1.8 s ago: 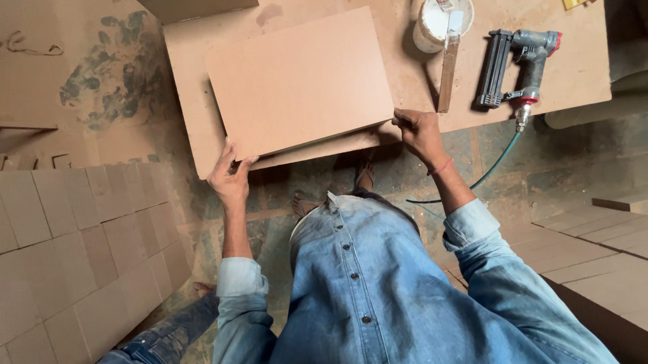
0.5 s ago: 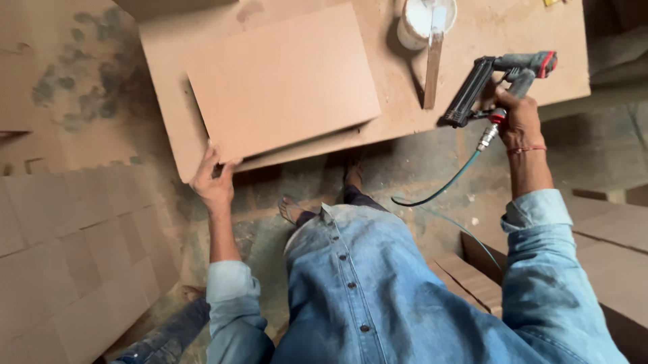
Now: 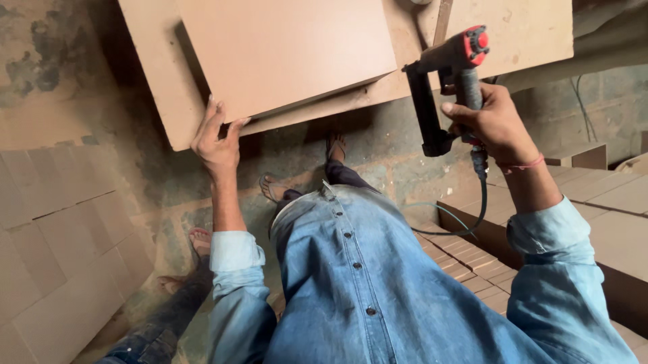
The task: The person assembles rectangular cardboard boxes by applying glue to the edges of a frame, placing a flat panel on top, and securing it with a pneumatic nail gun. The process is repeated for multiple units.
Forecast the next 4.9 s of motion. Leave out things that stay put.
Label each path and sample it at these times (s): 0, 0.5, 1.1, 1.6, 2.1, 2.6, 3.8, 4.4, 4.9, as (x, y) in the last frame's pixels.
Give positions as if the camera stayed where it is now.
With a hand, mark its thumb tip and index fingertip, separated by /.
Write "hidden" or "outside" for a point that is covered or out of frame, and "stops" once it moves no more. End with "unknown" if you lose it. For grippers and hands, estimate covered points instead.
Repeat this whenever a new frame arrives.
rectangular cardboard box: (289, 42) (288, 42) (288, 41) (289, 39) (291, 37) (288, 34) (277, 33) (283, 36) (246, 42)
grey and red pneumatic nail gun: (451, 86) (428, 83) (379, 98) (372, 101) (319, 113) (313, 119) (247, 135) (445, 53) (409, 101)
left hand: (241, 119)/(222, 107) (242, 118)/(222, 106) (245, 116)/(223, 106) (248, 115)/(226, 102) (242, 114)/(229, 98) (246, 115)/(231, 99) (226, 137)/(230, 99) (234, 114)/(218, 91) (201, 17)/outside
right hand: (443, 108)/(444, 99) (423, 109)/(430, 102) (383, 126)/(384, 112) (375, 128)/(381, 118) (333, 139)/(334, 124) (327, 144)/(329, 130) (274, 161)/(278, 146) (424, 73)/(433, 74) (404, 127)/(404, 117)

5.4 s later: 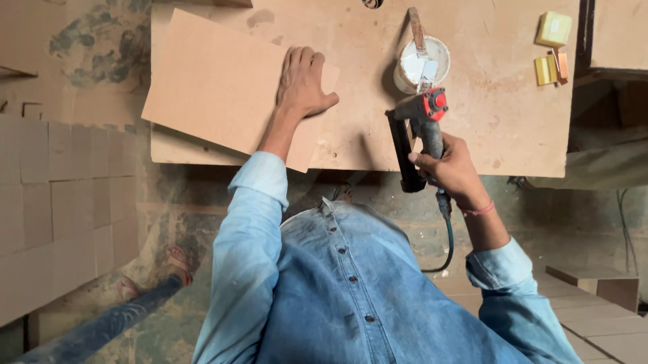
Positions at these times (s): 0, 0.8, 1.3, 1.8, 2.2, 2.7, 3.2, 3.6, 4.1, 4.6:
rectangular cardboard box: (238, 91) (238, 90) (235, 90) (241, 92) (249, 94) (246, 94) (250, 97) (252, 101) (246, 98) (209, 114)
grey and red pneumatic nail gun: (420, 133) (379, 67) (367, 65) (372, 73) (364, 92) (358, 113) (356, 118) (345, 146) (364, 124) (381, 147)
left hand: (333, 95)/(320, 59) (330, 93)/(326, 66) (335, 89)/(328, 64) (337, 103)/(318, 72) (327, 123)/(320, 108) (321, 150)/(307, 130) (322, 155)/(306, 132) (317, 164)/(289, 139) (319, 154)/(291, 142) (150, 116)/(110, 114)
right hand: (411, 157)/(417, 151) (386, 94)/(381, 83) (381, 92)/(388, 86) (390, 102)/(393, 93) (383, 117)/(384, 107) (375, 138)/(364, 121) (375, 144)/(366, 128) (369, 168)/(360, 154) (380, 151)/(376, 136) (381, 171)/(387, 165)

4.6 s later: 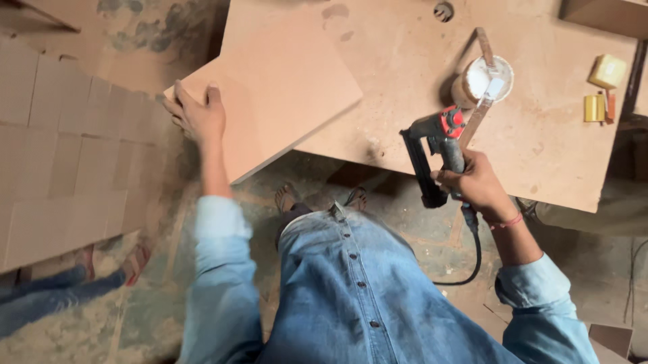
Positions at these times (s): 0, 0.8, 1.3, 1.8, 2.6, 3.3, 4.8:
rectangular cardboard box: (265, 96) (306, 82) (307, 81) (307, 79) (313, 85) (314, 88) (324, 85)
grey and red pneumatic nail gun: (437, 152) (456, 99) (446, 78) (434, 98) (423, 122) (411, 151) (434, 135)
left hand: (211, 88)/(175, 79) (392, 116)/(391, 89) (388, 112)/(393, 88) (378, 140)/(367, 112) (371, 158)/(362, 129) (365, 167)/(350, 130) (374, 131)/(374, 116)
right hand: (434, 174)/(440, 169) (464, 130)/(461, 123) (456, 104)/(461, 98) (448, 125)/(445, 113) (438, 147)/(430, 131) (431, 175)/(421, 161) (434, 161)/(434, 148)

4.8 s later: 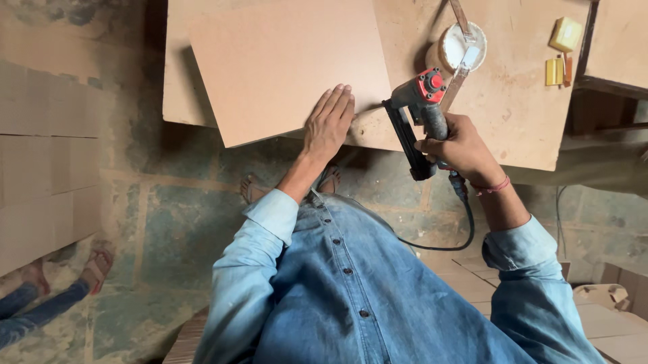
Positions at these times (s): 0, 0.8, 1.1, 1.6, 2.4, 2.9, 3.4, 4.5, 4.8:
rectangular cardboard box: (292, 66) (284, 60) (282, 64) (274, 67) (257, 71) (282, 66) (306, 86) (290, 60) (265, 72)
grey and red pneumatic nail gun: (419, 118) (374, 130) (351, 137) (325, 143) (274, 158) (352, 154) (484, 146) (511, 92) (511, 92)
flat glue spreader stick: (456, 86) (456, 86) (456, 86) (456, 86) (456, 86) (456, 86) (456, 86) (427, 121) (404, 96)
left hand: (351, 114)/(350, 97) (299, 129)/(296, 116) (279, 136)/(269, 120) (251, 141)/(239, 126) (216, 145)/(221, 133) (237, 132)/(212, 115) (249, 155)/(250, 145) (196, 66)/(177, 55) (171, 56)/(169, 25)
right hand: (421, 146)/(419, 131) (375, 160)/(375, 142) (353, 167)/(354, 155) (327, 175)/(325, 162) (275, 189)/(282, 182) (343, 181)/(344, 163) (487, 145)/(488, 147) (424, 123)/(417, 121) (407, 106)/(400, 94)

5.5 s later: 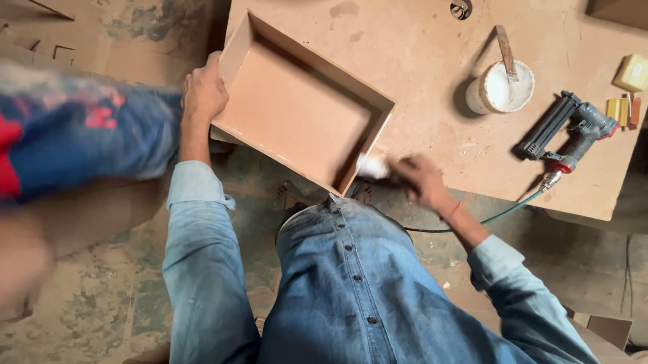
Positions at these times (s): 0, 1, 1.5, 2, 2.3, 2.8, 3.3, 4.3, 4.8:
rectangular cardboard box: (301, 103) (345, 104) (337, 103) (337, 103) (341, 102) (327, 86) stops
flat glue spreader stick: (395, 172) (432, 171) (418, 172) (343, 174) (276, 206) (403, 190) (413, 149) (511, 102) (522, 114)
left hand: (222, 79)/(220, 51) (276, 128)/(266, 112) (247, 123)/(243, 107) (256, 139)/(251, 100) (254, 130)/(266, 96) (344, 166)/(335, 170) (309, 121)/(306, 108) (306, 117)/(305, 109) (310, 117)/(305, 114)
right hand: (405, 181)/(388, 160) (423, 181)/(438, 164) (407, 179)/(424, 165) (337, 184)/(350, 164) (291, 231)/(281, 196) (406, 192)/(396, 179) (405, 163)/(415, 137) (503, 107)/(505, 111) (529, 122)/(521, 115)

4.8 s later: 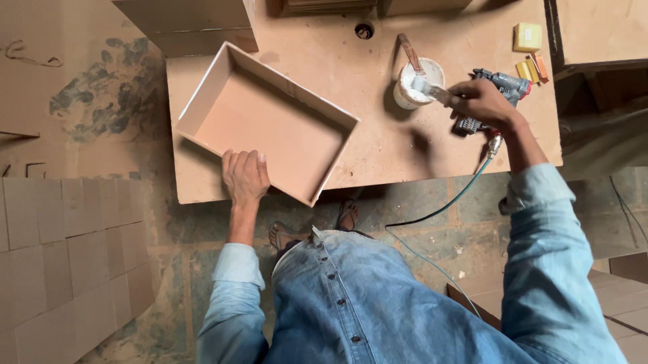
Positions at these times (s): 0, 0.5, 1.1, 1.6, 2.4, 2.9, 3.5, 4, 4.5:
rectangular cardboard box: (267, 123) (278, 129) (284, 130) stops
flat glue spreader stick: (443, 97) (384, 143) (384, 165) (365, 163) (256, 232) (426, 128) (434, 100) stops
left hand: (263, 156)/(258, 155) (298, 178)/(287, 163) (298, 184)/(284, 178) (212, 174)/(201, 163) (226, 190)/(212, 163) (228, 191)/(212, 164) (234, 177)/(211, 156) (229, 170)/(206, 147) (209, 171)/(187, 153)
right hand: (452, 102)/(445, 98) (383, 148)/(375, 137) (380, 171)/(383, 150) (366, 177)/(365, 155) (270, 244)/(262, 220) (435, 114)/(425, 122) (428, 20)/(439, 9) outside (425, 16)/(411, 11)

